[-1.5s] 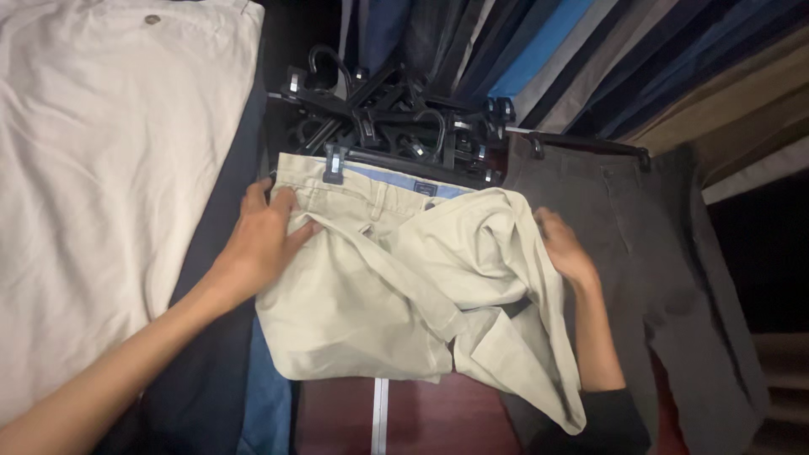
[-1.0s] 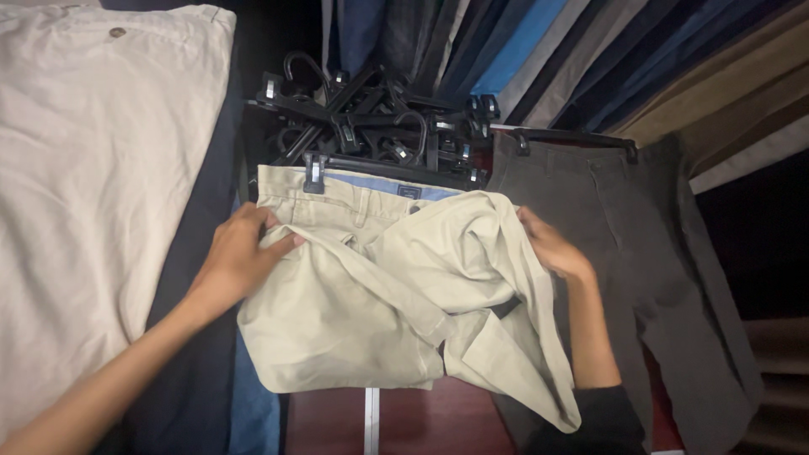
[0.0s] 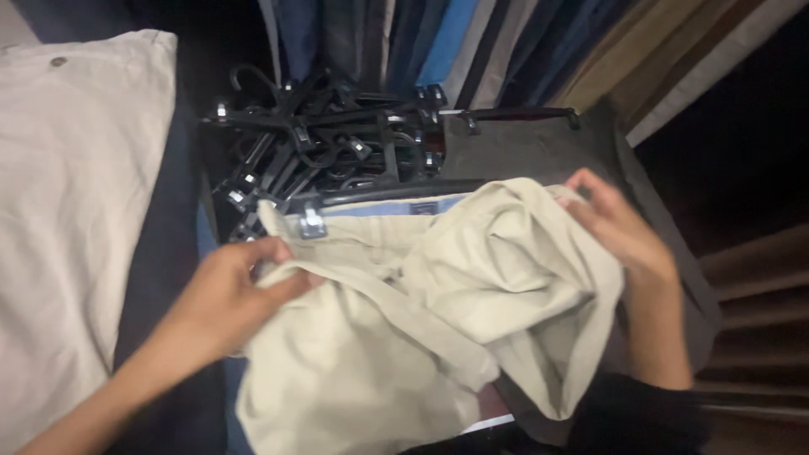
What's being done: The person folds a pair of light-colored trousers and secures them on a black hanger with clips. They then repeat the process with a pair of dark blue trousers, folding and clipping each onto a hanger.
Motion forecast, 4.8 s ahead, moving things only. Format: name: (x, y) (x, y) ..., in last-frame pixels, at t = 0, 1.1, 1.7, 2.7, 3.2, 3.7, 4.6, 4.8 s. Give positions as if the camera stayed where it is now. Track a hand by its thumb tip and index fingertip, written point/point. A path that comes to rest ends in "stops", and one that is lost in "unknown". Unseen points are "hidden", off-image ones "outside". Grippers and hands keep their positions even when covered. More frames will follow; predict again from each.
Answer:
light khaki trousers: (423, 303) (589, 209) (577, 182) (610, 172) (657, 256) (641, 258) (622, 251) (626, 253)
black clip hanger: (404, 191) (600, 105) (578, 89) (627, 111) stops
left hand: (316, 278)/(295, 285) (533, 171)/(507, 177) (528, 113)/(502, 120) (594, 214)/(628, 201) outside (642, 342)/(707, 347) (623, 318)/(651, 318) (616, 316)/(651, 302)
right hand: (560, 200)/(563, 201) (730, 147)/(740, 137) (686, 124)/(698, 112) (802, 250)/(802, 230) outside (767, 377)/(789, 369) (798, 391)/outside (783, 375)/outside

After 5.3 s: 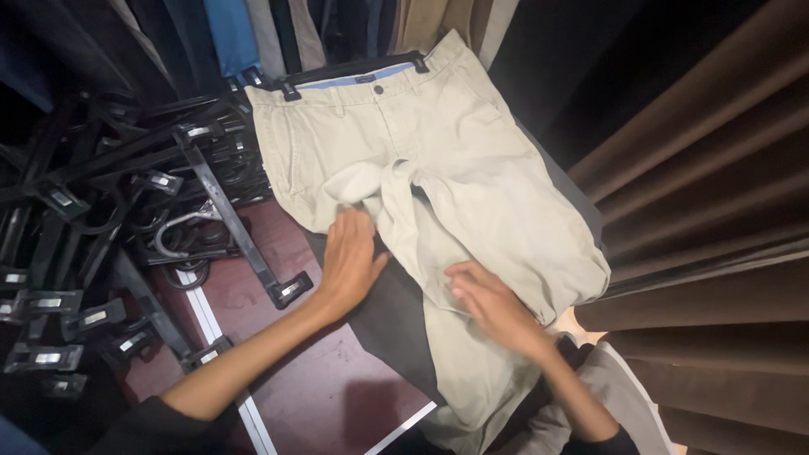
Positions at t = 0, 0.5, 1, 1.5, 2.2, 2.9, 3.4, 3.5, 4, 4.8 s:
light khaki trousers: (423, 202) (427, 207) (426, 212) (414, 206) (416, 211) (414, 216) (419, 221) (426, 224) (416, 204) (420, 205)
left hand: (385, 256)/(371, 229) (367, 232)/(374, 218) (346, 255)/(344, 252) (374, 306)/(384, 299) (369, 316)/(373, 313) (380, 238)/(392, 215) (426, 216)/(434, 208) (429, 215)/(438, 207) (297, 130)/(296, 103) (288, 153)/(283, 110)
right hand: (450, 294)/(446, 284) (493, 268)/(491, 262) (549, 289)/(540, 278) (476, 290)/(475, 292) (491, 233)/(479, 220) (511, 171)/(527, 166) (533, 151)/(536, 142) (529, 153)/(535, 146) (478, 120)/(484, 103) (454, 95)/(468, 59)

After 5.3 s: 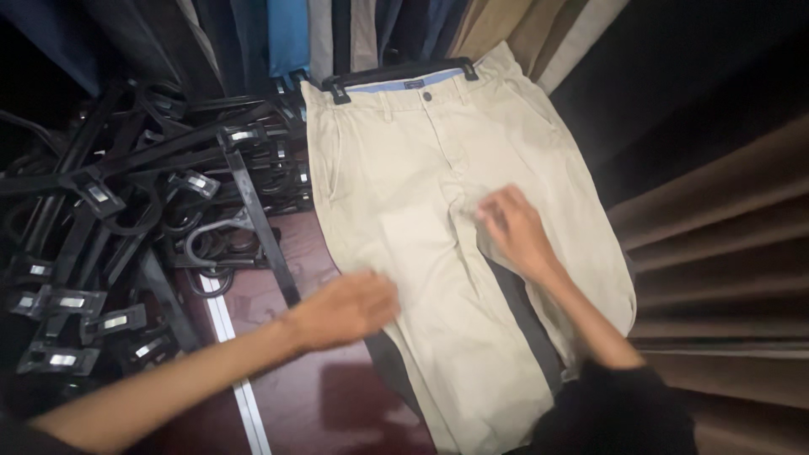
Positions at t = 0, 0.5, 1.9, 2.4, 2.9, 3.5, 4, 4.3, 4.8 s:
light khaki trousers: (461, 227) (459, 259) (469, 267) (468, 262) outside stops
left hand: (377, 316)/(389, 307) (407, 359)/(416, 351) (433, 331)/(452, 286) (419, 322)/(425, 264) (385, 350)/(393, 290) (255, 436)/(240, 358) outside outside unknown
right hand: (484, 216)/(486, 205) (482, 321)/(503, 280) (502, 219)/(486, 195) (480, 226)/(489, 194) (434, 238)/(446, 192) (299, 325)/(274, 270) outside/(37, 411) outside outside

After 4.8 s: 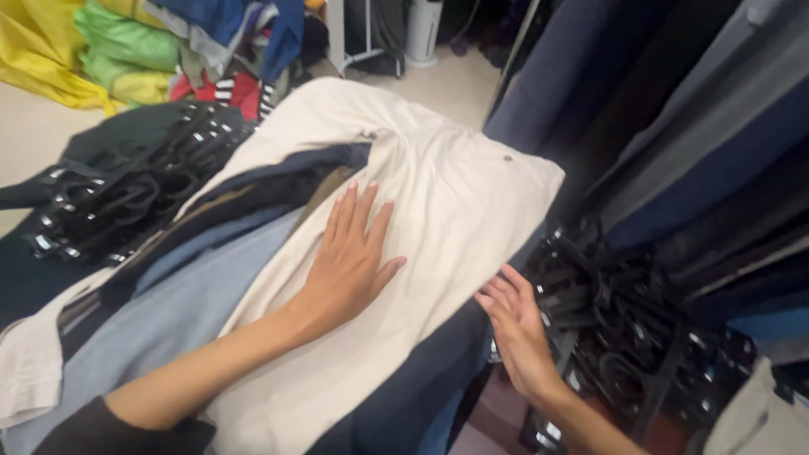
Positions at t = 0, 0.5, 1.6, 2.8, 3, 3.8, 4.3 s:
off-white trousers: (411, 227) (400, 217) (427, 227) (425, 230) (424, 221) (399, 234) (397, 247)
left hand: (402, 262)/(387, 202) (373, 184)/(372, 151) (408, 306)/(411, 293) (417, 243)/(421, 234) (450, 266)/(452, 258) (320, 255)/(322, 223) (375, 288)/(378, 277)
right hand: (487, 299)/(498, 266) (481, 252)/(480, 235) (527, 315)/(516, 293) (476, 338)/(466, 315) (495, 316)/(494, 300) (470, 288)/(469, 272) (467, 289)/(459, 274)

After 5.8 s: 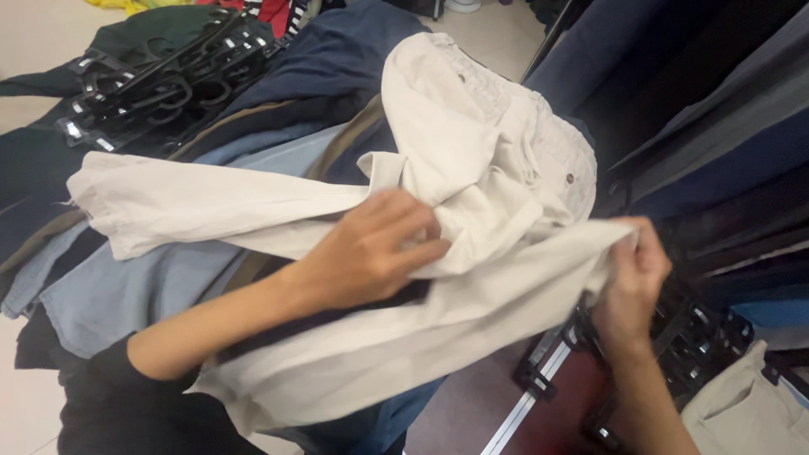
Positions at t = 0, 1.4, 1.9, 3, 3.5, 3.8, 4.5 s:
off-white trousers: (461, 221) (469, 230) (505, 245) (632, 374) (612, 378) (591, 376) (583, 365)
left hand: (412, 264)/(439, 246) (453, 218)/(431, 176) (481, 238)/(459, 170) (597, 385)/(631, 312) (575, 388)/(598, 330) (562, 396)/(583, 344) (553, 411)/(553, 345)
right hand: (617, 235)/(603, 240) (559, 285)/(539, 276) (628, 297)/(609, 283) outside/(785, 428) (730, 447)/(748, 434) (712, 453)/(716, 422) (689, 447)/(711, 421)

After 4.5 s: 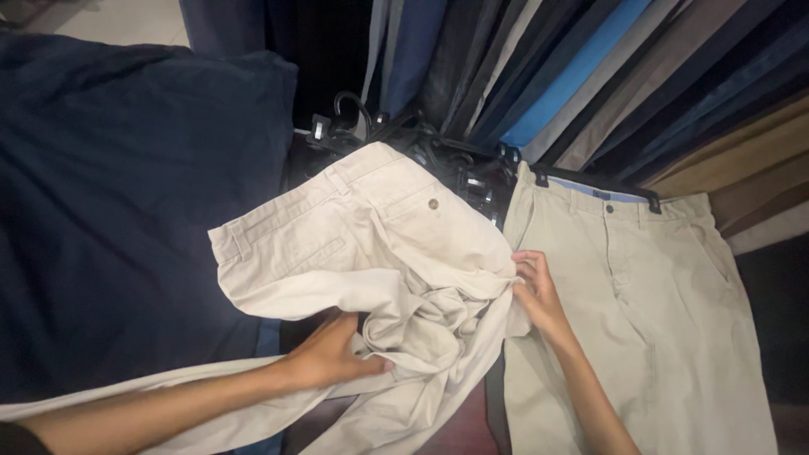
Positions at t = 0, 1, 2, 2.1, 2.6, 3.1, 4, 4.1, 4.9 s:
off-white trousers: (404, 297) (396, 305) (416, 324) (418, 324) (434, 329) (486, 314) (505, 317) (487, 319) (447, 347)
left hand: (387, 369)/(370, 303) (342, 307)/(348, 296) (395, 301)/(400, 260) (387, 293)/(396, 249) (371, 262)/(397, 208) (388, 247)/(399, 181) (405, 277)/(422, 237) (373, 286)/(379, 267) (311, 251)/(323, 244)
right hand: (515, 288)/(515, 258) (516, 291)/(506, 260) (477, 293)/(470, 272) (479, 297)/(471, 275) (480, 297)/(478, 282) (585, 297)/(592, 267) (708, 246)/(682, 223) (677, 244)/(659, 227) (605, 293)/(604, 259)

